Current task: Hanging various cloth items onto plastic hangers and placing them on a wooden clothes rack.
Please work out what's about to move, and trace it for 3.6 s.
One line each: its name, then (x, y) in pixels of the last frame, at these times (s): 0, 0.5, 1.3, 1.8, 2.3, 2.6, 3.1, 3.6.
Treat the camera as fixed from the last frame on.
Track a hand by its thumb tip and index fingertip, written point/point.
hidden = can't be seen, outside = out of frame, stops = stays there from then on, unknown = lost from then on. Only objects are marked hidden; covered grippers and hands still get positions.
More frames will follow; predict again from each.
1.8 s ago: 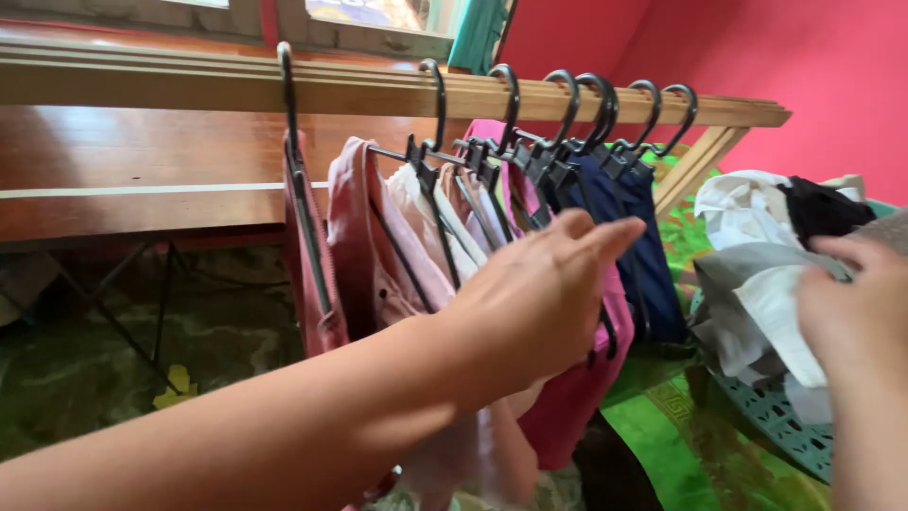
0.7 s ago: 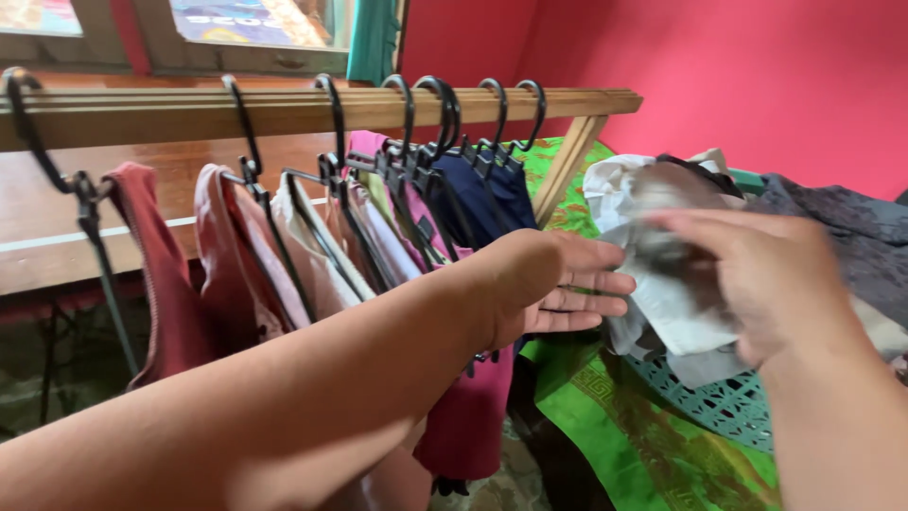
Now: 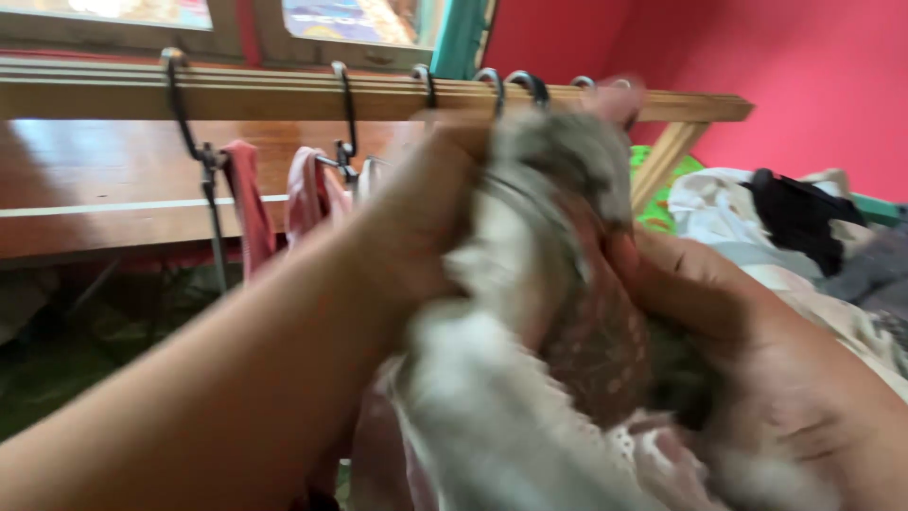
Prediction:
grey patterned cloth: (546, 319) (176, 333) outside outside outside outside outside outside
right hand: (645, 244)/(596, 237) (493, 101)/(453, 99) outside (56, 132)/(42, 105) (90, 192)/(140, 103) outside outside outside

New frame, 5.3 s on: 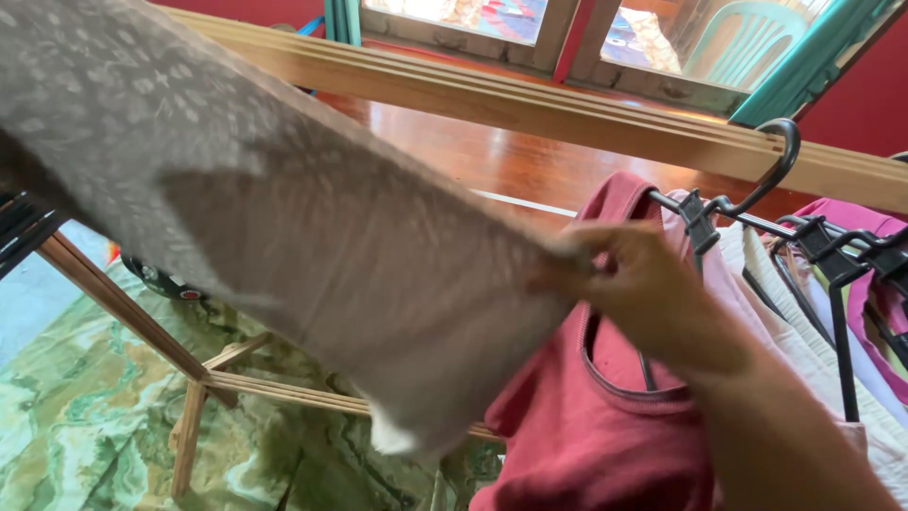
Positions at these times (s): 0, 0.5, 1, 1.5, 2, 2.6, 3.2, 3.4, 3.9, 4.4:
grey patterned cloth: (312, 227) (295, 203) (377, 349) (426, 355) (445, 285) (467, 350) (448, 318) (430, 298) (431, 313) (367, 347)
right hand: (524, 296)/(529, 297) (602, 197)/(607, 207) (553, 304)/(536, 312) (500, 220)/(474, 237) (498, 201)/(474, 194) (488, 199)/(472, 167) (605, 223)/(593, 207) (590, 218)/(574, 200) (571, 224)/(544, 210) (380, 403)/(380, 390)

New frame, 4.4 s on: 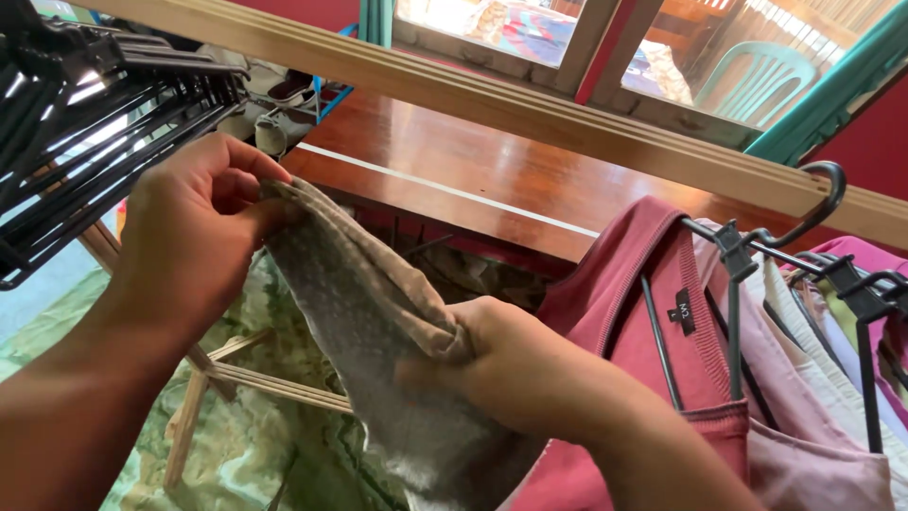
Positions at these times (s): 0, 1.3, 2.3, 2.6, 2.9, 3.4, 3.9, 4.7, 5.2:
grey patterned cloth: (390, 341) (506, 333) (496, 343) (494, 349) (487, 340) (475, 364) (468, 354) (453, 301) (439, 330)
black plastic hanger: hidden (209, 146) (358, 242) (430, 237) (435, 229) (498, 239) (584, 246) (560, 267) (520, 258)
left hand: (297, 202)/(279, 180) (145, 163)/(157, 149) (321, 244)/(342, 238) (335, 275)/(363, 252) (308, 243)/(349, 221) (412, 310)/(398, 287) (452, 316)/(429, 307) (433, 325)/(386, 164) (373, 274)/(409, 238)
right hand: (401, 394)/(399, 382) (540, 271)/(509, 277) (517, 274)/(494, 284) (500, 292)/(478, 298) (514, 273)/(500, 273) (486, 281)/(459, 286) (489, 268)/(458, 259) (542, 243)/(505, 223) (626, 290)/(594, 277)

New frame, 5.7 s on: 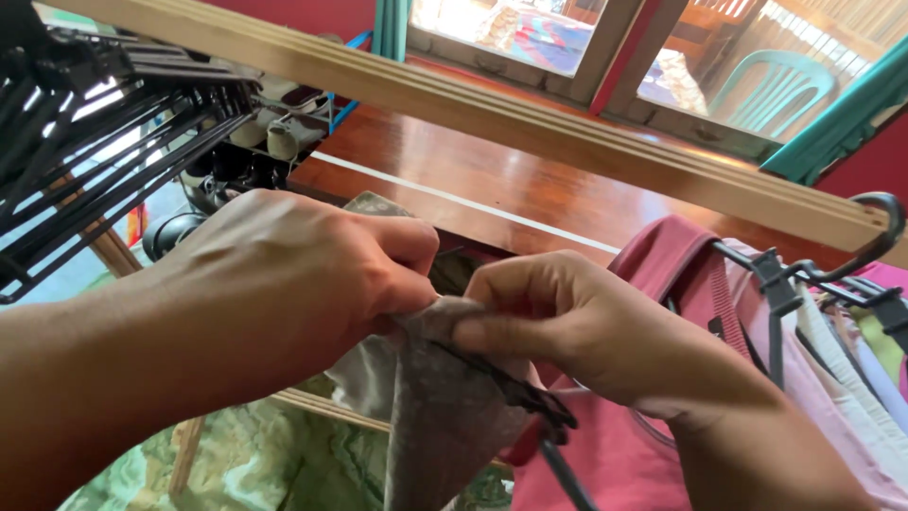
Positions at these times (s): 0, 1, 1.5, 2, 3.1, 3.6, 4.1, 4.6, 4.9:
grey patterned cloth: (433, 397) (482, 406) (384, 331) (413, 302) (439, 364) (452, 358) (440, 366) (468, 326) (465, 330)
black plastic hanger: (511, 390) (434, 251) (371, 114) (403, 136) (409, 149) (392, 150) (400, 135) (442, 121) (564, 211)
left hand: (380, 322)/(409, 322) (320, 270)/(323, 275) (249, 133)/(251, 150) (278, 164)/(293, 174) (297, 167)/(292, 184) (285, 163)/(286, 177) (274, 122)/(242, 143) (318, 152)/(328, 169) (419, 207)/(462, 228)
right hand: (461, 338)/(466, 354) (536, 339)/(521, 351) (573, 288)/(538, 300) (549, 249)/(568, 230) (592, 291)/(568, 266) (523, 324)/(509, 296) (561, 306)/(551, 275) (566, 275)/(594, 242) (522, 269)/(576, 216)

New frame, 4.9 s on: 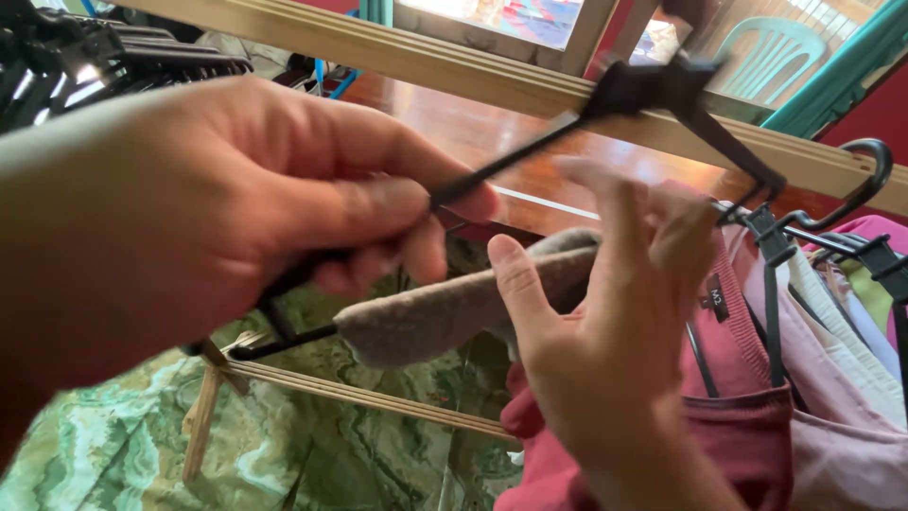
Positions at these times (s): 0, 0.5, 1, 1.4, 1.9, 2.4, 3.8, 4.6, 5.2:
grey patterned cloth: (454, 305) (383, 423) (421, 292) (422, 275) (386, 248) (370, 341) (378, 227) (348, 310) (354, 327)
black plastic hanger: (553, 177) (424, 277) (465, 215) (497, 182) (517, 207) (526, 207) (437, 97) (383, 110) (421, 86)
left hand: (401, 178)/(448, 200) (425, 338)/(431, 310) (338, 339)/(349, 356) (378, 330)/(386, 345) (255, 209)/(301, 188) (215, 401)/(226, 372) (521, 333)/(491, 245) (392, 231)/(412, 192) (366, 199)/(388, 176)
right hand: (513, 242)/(567, 185) (432, 255)/(422, 260) (495, 246)/(462, 243) (519, 219)/(488, 214) (531, 225)/(511, 217) (544, 223)/(521, 213) (515, 120)/(460, 113) (440, 82)/(391, 90) (479, 221)/(462, 145)

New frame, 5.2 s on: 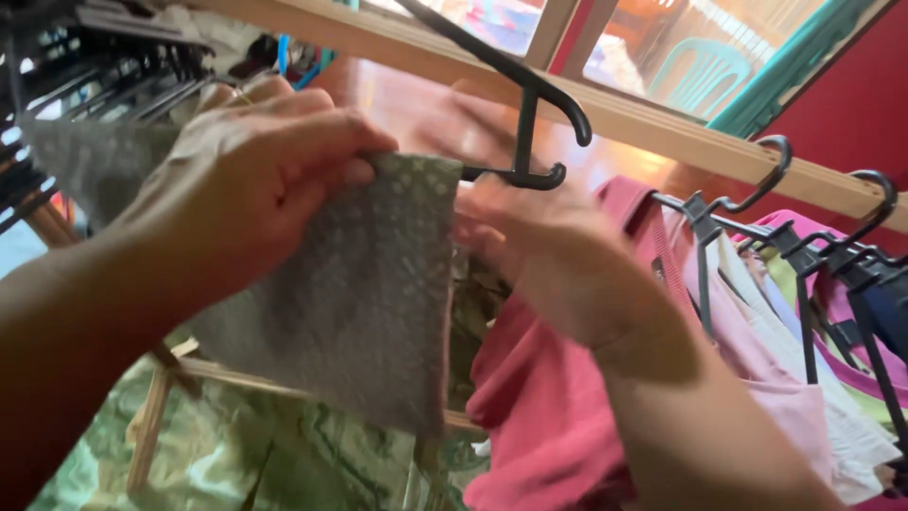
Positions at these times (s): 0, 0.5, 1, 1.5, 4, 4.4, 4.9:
grey patterned cloth: (340, 291) (373, 280) (466, 296) (468, 305) (424, 241) (459, 239) (465, 294)
black plastic hanger: (411, 57) (490, 80) (533, 51) (505, 53) (482, 17) (536, 50) (509, 57)
left hand: (354, 167)/(376, 145) (433, 174)/(449, 144) (360, 228)/(361, 179) (350, 206)/(375, 160) outside (318, 22)/(319, 62) (294, 45)/(297, 81)
right hand: (470, 185)/(451, 116) (494, 160)/(473, 146) (614, 193)/(584, 223) (692, 213)/(656, 214) (722, 298)/(717, 262) (718, 212)/(718, 188) (753, 250)/(719, 243)

